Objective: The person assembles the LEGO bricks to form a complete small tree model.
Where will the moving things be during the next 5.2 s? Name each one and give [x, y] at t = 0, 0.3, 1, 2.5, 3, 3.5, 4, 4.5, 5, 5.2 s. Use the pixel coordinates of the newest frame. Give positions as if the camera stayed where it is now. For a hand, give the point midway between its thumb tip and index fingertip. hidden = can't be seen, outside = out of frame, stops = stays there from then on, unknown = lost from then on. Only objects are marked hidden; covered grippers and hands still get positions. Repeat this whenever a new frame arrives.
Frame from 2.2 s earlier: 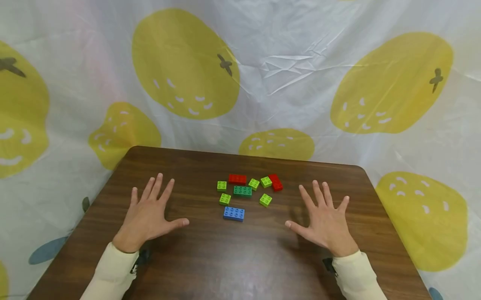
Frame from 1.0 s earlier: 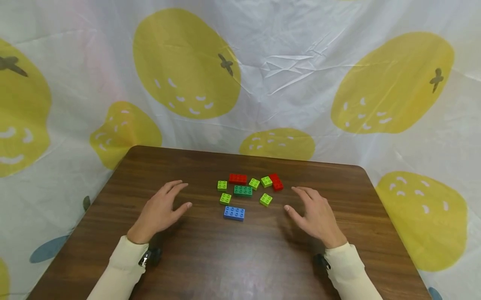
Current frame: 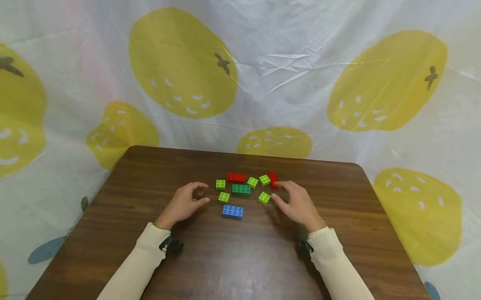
lime green square brick: [224, 197] [224, 197] [223, 197] [223, 197] [223, 196] [227, 202] [234, 215] [238, 227] [240, 228] [241, 230]
lime green square brick: [264, 198] [264, 198] [264, 197] [264, 198] [264, 198] [260, 200] [259, 203] [255, 212] [249, 217] [247, 220]
left hand: [213, 191] [217, 189] [224, 192] [226, 194] [226, 194] [230, 199] [237, 213] [240, 222] [243, 224] [242, 225]
right hand: [274, 187] [267, 187] [264, 192] [267, 194] [266, 196] [263, 197] [262, 200] [258, 208] [252, 213] [250, 215]

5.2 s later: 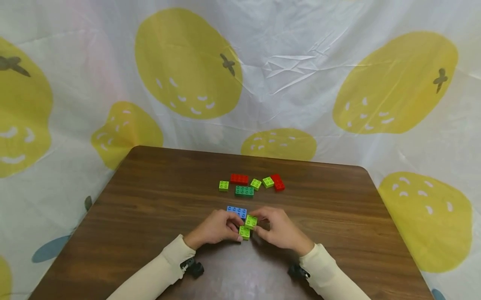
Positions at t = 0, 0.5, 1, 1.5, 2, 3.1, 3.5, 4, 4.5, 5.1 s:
lime green square brick: [251, 222] [248, 225] [245, 229] stops
right hand: [253, 217] [250, 222] [248, 225] [247, 224] [245, 225] [245, 226] [251, 219] [260, 199] [261, 189] [266, 177]

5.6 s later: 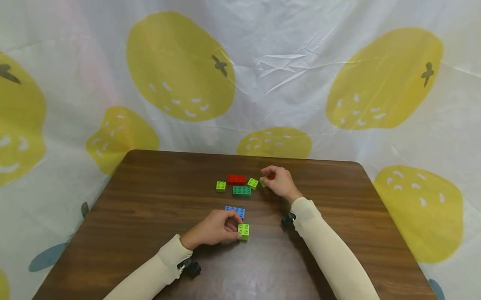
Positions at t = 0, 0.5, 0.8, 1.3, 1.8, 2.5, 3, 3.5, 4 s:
lime green square brick: [263, 181] [264, 180] [265, 181] [263, 180] [262, 180] [256, 191] [251, 206] [249, 220] [246, 225]
right hand: [263, 174] [265, 179] [266, 179] [263, 177] [261, 178] [254, 189] [250, 203] [249, 216] [245, 221]

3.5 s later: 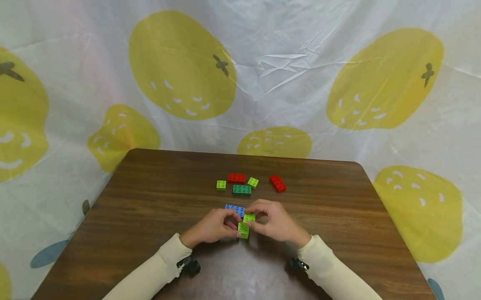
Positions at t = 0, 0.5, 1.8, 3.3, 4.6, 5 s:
right hand: [249, 215] [245, 219] [242, 221] [244, 219] [262, 179] [270, 172]

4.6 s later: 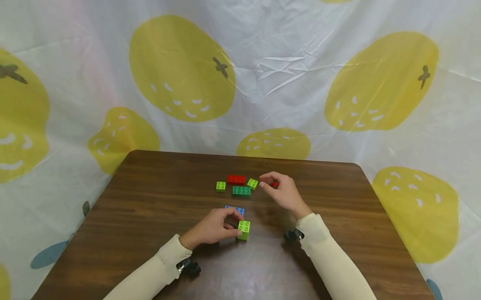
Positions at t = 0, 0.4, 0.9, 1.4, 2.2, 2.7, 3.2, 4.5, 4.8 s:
red rectangular brick: [276, 184] [276, 182] [276, 179] [277, 181] [276, 183] [271, 187] [268, 198] [256, 222] [256, 223]
right hand: [262, 180] [269, 173] [273, 175] [277, 179] [275, 181] [270, 184] [265, 194] [254, 218] [254, 218]

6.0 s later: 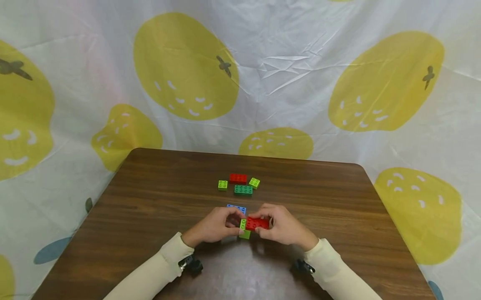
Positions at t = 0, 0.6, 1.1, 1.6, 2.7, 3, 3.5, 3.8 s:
left hand: [248, 222] [248, 222] [248, 221] [243, 204] [236, 173] stops

